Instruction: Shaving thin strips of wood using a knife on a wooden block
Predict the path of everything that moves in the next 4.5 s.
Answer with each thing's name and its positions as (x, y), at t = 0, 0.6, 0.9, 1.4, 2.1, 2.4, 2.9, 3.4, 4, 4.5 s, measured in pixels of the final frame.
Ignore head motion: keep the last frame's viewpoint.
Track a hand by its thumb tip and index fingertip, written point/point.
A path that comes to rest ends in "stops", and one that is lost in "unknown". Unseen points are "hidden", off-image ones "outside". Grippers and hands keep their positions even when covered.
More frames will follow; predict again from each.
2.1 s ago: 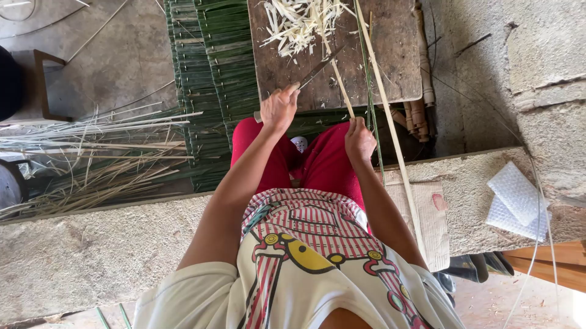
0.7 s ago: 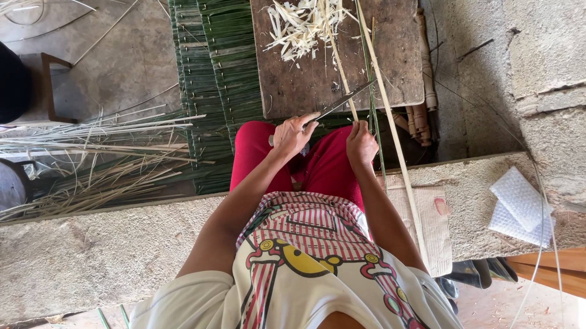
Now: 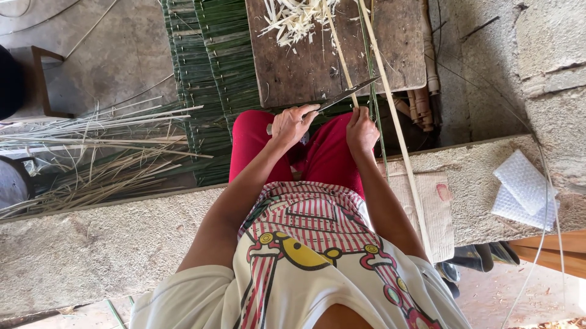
long-bladed knife: (323, 105) (321, 103) (315, 98) (321, 99) (299, 72) (289, 72) (304, 72) (287, 77) (292, 77) (295, 72)
left hand: (314, 112)/(318, 106) (315, 108)/(317, 104) (313, 102)/(314, 100) (314, 106)/(316, 103) (292, 81)/(295, 73) (283, 84)/(283, 74) (300, 80)/(302, 71) (281, 86)/(282, 79) (287, 83)/(289, 81) (295, 82)/(294, 78)

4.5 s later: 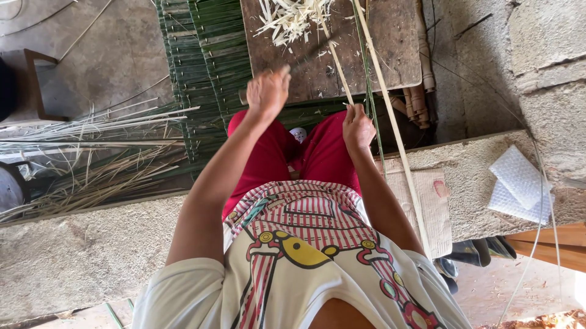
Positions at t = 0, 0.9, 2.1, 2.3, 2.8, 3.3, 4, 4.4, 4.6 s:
long-bladed knife: (289, 69) (307, 100) (310, 103) (304, 98) (298, 91) (310, 95) (307, 96) (293, 80) (297, 81)
left hand: (289, 80)/(289, 76) (299, 105)/(302, 102) (302, 112)/(305, 106) (299, 105)/(302, 100) (297, 98)/(299, 93) (303, 103)/(305, 98) (301, 103)/(303, 98) (290, 85)/(292, 80) (294, 87)/(296, 82)

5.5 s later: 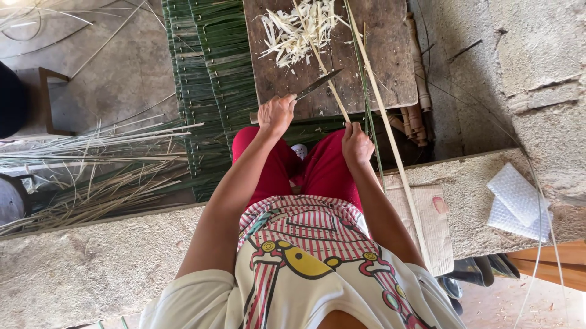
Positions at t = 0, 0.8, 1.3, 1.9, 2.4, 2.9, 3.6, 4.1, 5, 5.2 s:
long-bladed knife: (299, 96) (317, 119) (303, 109) (307, 118) (311, 128) (307, 127) (313, 124) (314, 119) (309, 118) (309, 120)
thin pale wood strip: (336, 96) (341, 97) (339, 98) (338, 97) (340, 97) (348, 95) (358, 107) (362, 111) (340, 101) (339, 101)
left hand: (295, 103)/(296, 99) (309, 126)/(313, 122) (297, 117)/(300, 112) (302, 125)/(304, 120) (309, 134)/(306, 127) (307, 129)/(304, 123) (310, 128)/(310, 123) (311, 126)/(311, 120) (303, 124)/(305, 120) (303, 126)/(305, 121)
right hand: (346, 123)/(350, 132) (348, 123)/(352, 130) (347, 124)/(352, 131) (347, 124)/(351, 132) (348, 123)/(351, 132) (355, 121)/(355, 128) (362, 133)/(357, 129) (366, 135)/(360, 133) (347, 126)/(346, 128) (346, 126)/(346, 128)

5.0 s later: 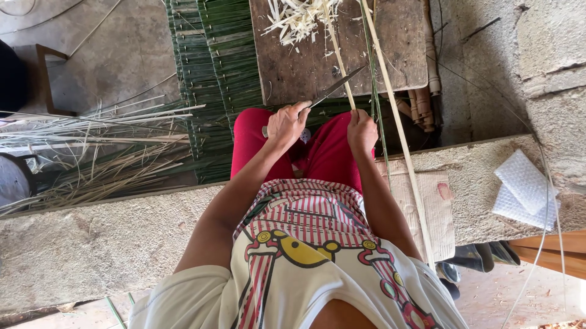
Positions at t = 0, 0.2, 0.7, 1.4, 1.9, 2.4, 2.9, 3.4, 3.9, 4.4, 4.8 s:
long-bladed knife: (314, 102) (313, 104) (315, 98) (318, 78) (320, 95) (318, 95) (320, 87) (318, 73) (317, 97) (318, 90) (313, 69)
left hand: (307, 109)/(310, 104) (308, 110)/(310, 106) (309, 107)/(311, 101) (314, 90)/(314, 85) (317, 100)/(318, 101) (314, 103)/(315, 101) (314, 96)/(314, 95) (312, 81)/(315, 83) (311, 102)/(312, 101) (313, 99)/(314, 97) (308, 79)/(310, 72)

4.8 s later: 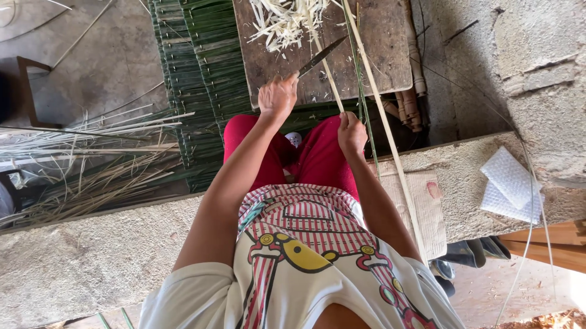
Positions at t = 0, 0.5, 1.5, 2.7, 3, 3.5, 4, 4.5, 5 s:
long-bladed knife: (300, 73) (303, 101) (293, 74) (298, 100) (297, 94) (291, 77) (296, 95) (281, 68) (294, 93)
left hand: (295, 82)/(297, 76) (299, 106)/(298, 105) (290, 79)/(293, 81) (294, 107)/(296, 105) (293, 100)/(295, 99) (289, 85)/(291, 84) (291, 103)/(293, 101) (278, 77)/(283, 75) (289, 100)/(292, 96)

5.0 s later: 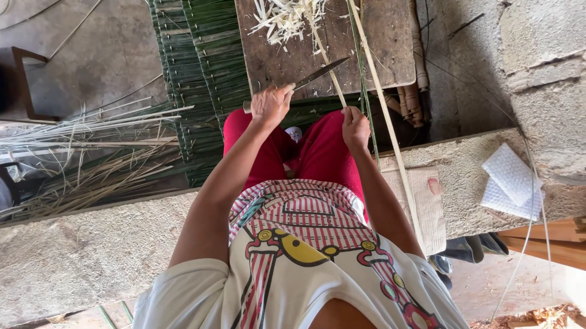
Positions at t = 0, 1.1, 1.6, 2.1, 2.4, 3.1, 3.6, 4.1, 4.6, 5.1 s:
long-bladed knife: (296, 86) (307, 102) (302, 70) (305, 105) (305, 106) (310, 96) (308, 98) (308, 98) (297, 68) (304, 99)
left hand: (291, 94)/(294, 89) (300, 110)/(302, 103) (296, 80)/(299, 73) (300, 110)/(300, 108) (300, 110)/(301, 108) (304, 105)/(306, 96) (306, 104)/(306, 101) (301, 107)/(303, 101) (292, 78)/(294, 74) (298, 104)/(300, 103)

